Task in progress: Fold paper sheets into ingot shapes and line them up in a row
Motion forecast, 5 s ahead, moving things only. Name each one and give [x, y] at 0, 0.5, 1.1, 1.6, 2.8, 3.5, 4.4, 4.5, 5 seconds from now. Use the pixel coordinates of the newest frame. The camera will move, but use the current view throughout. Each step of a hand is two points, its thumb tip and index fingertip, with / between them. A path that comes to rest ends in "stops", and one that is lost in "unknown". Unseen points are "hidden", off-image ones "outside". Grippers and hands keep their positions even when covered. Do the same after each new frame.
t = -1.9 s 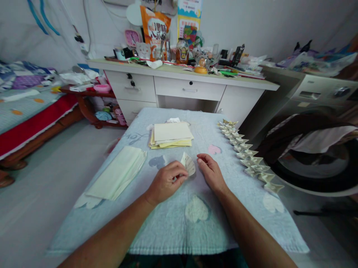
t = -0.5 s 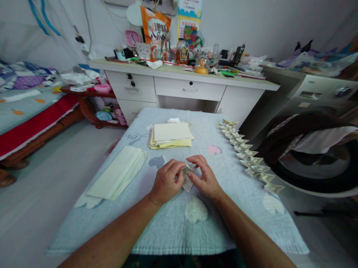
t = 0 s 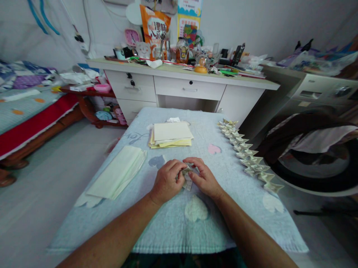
left hand: [179, 173]/[187, 169] [179, 174]/[189, 170] [188, 175]/[190, 176] [187, 176]/[191, 177] [188, 173]/[188, 173] [186, 173]/[185, 165] [186, 172]/[188, 172] [185, 172]/[187, 171] [184, 175]/[184, 157]
right hand: [189, 174]/[184, 162] [191, 168]/[189, 167] [191, 168]/[190, 170] [191, 169]/[191, 170] [193, 174]/[191, 173] [194, 175]/[192, 174] [193, 171]/[190, 173] [192, 171]/[191, 170] [197, 172]/[194, 170]

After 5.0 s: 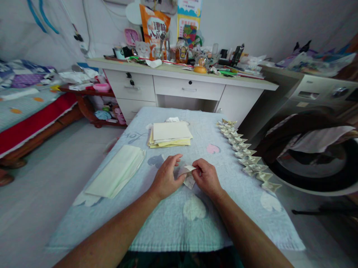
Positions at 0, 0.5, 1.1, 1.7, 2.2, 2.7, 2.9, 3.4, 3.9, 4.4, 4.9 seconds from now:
left hand: [183, 174]/[183, 156] [182, 174]/[187, 160] [183, 177]/[189, 163] [186, 182]/[190, 160] [186, 166]/[189, 170] [184, 167]/[186, 172] [183, 165]/[185, 170] [181, 164]/[183, 166] [184, 168]/[182, 167] [182, 165]/[180, 167] [184, 171]/[184, 169]
right hand: [196, 171]/[192, 169] [193, 173]/[190, 165] [191, 172]/[191, 171] [192, 172]/[189, 168] [184, 177]/[184, 170] [188, 174]/[187, 171] [192, 169]/[185, 169] [190, 166]/[188, 170] [188, 166]/[189, 171] [186, 168]/[188, 171] [192, 162]/[190, 160]

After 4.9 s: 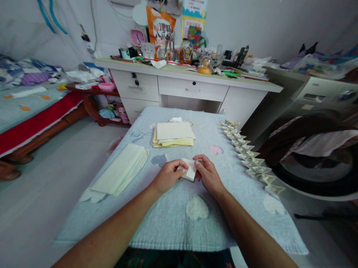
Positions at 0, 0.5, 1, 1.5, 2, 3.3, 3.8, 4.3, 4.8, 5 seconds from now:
pale yellow folded paper: [189, 170] [187, 170] [186, 171] [187, 176] stops
left hand: [188, 171]/[188, 169] [184, 162]/[187, 164] [187, 168]/[186, 167] [188, 169]/[187, 172] [189, 170]/[187, 172] [187, 184]/[189, 184] [187, 180]/[191, 169] stops
right hand: [196, 163]/[194, 160] [193, 170]/[187, 167] [189, 170]/[188, 171] [190, 168]/[189, 172] [190, 169]/[191, 171] [199, 172]/[192, 171] [195, 172]/[187, 167] [195, 173]/[188, 164] [198, 173]/[193, 173] [197, 172]/[191, 170]

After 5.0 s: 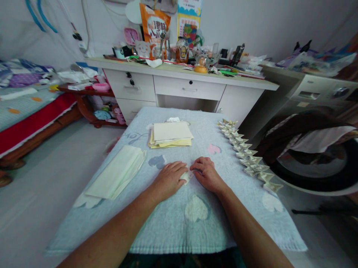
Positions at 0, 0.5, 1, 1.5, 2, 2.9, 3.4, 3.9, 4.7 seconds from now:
left hand: [184, 181]/[190, 171] [185, 181]/[191, 175] [185, 181]/[191, 175] [185, 181]/[191, 176] [186, 181]/[189, 178] [185, 181]/[186, 179] [176, 172]/[174, 172] [175, 173]/[174, 170] [175, 179]/[182, 173]
right hand: [195, 172]/[189, 171] [193, 168]/[192, 164] [197, 171]/[193, 159] [192, 168]/[195, 159] [184, 161]/[195, 155] [188, 166]/[184, 168] [179, 168]/[184, 163] [181, 164]/[186, 154] [192, 182]/[184, 173]

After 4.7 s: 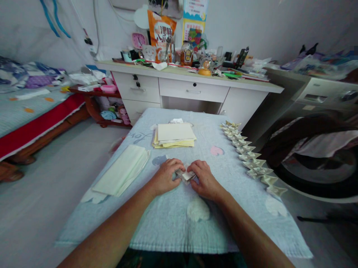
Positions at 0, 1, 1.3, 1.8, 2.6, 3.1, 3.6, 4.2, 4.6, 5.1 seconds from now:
left hand: [178, 178]/[185, 173] [185, 178]/[187, 180] [185, 177]/[186, 178] [186, 175]/[187, 177] [178, 172]/[178, 174] [179, 170]/[178, 174] [180, 170]/[178, 172] [179, 170]/[182, 167] [183, 172]/[189, 172] [185, 172]/[189, 172]
right hand: [195, 182]/[187, 173] [197, 175]/[195, 175] [198, 174]/[196, 175] [191, 177]/[190, 172] [191, 168]/[191, 171] [191, 168]/[194, 172] [192, 167]/[195, 171] [191, 168]/[195, 171] [193, 167]/[195, 171] [197, 169]/[197, 172]

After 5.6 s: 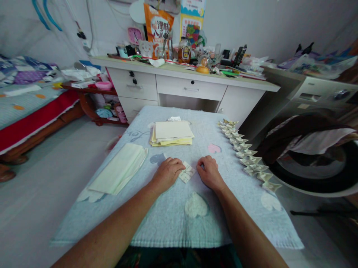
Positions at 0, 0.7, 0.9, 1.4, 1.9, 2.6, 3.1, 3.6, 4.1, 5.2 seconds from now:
left hand: [182, 170]/[187, 170] [180, 168]/[184, 169] [181, 168]/[184, 169] [180, 169]/[186, 168] [180, 169]/[186, 167] [175, 168]/[175, 169] [175, 170]/[174, 171] [175, 171]/[174, 173] [170, 166]/[171, 168] [175, 169]/[175, 170]
right hand: [199, 166]/[198, 166] [188, 168]/[193, 156] [185, 166]/[193, 156] [187, 168]/[194, 153] [197, 170]/[202, 150] [187, 172]/[182, 171] [187, 174]/[182, 171] [187, 175]/[181, 171] [187, 175]/[182, 171] [185, 179]/[180, 173]

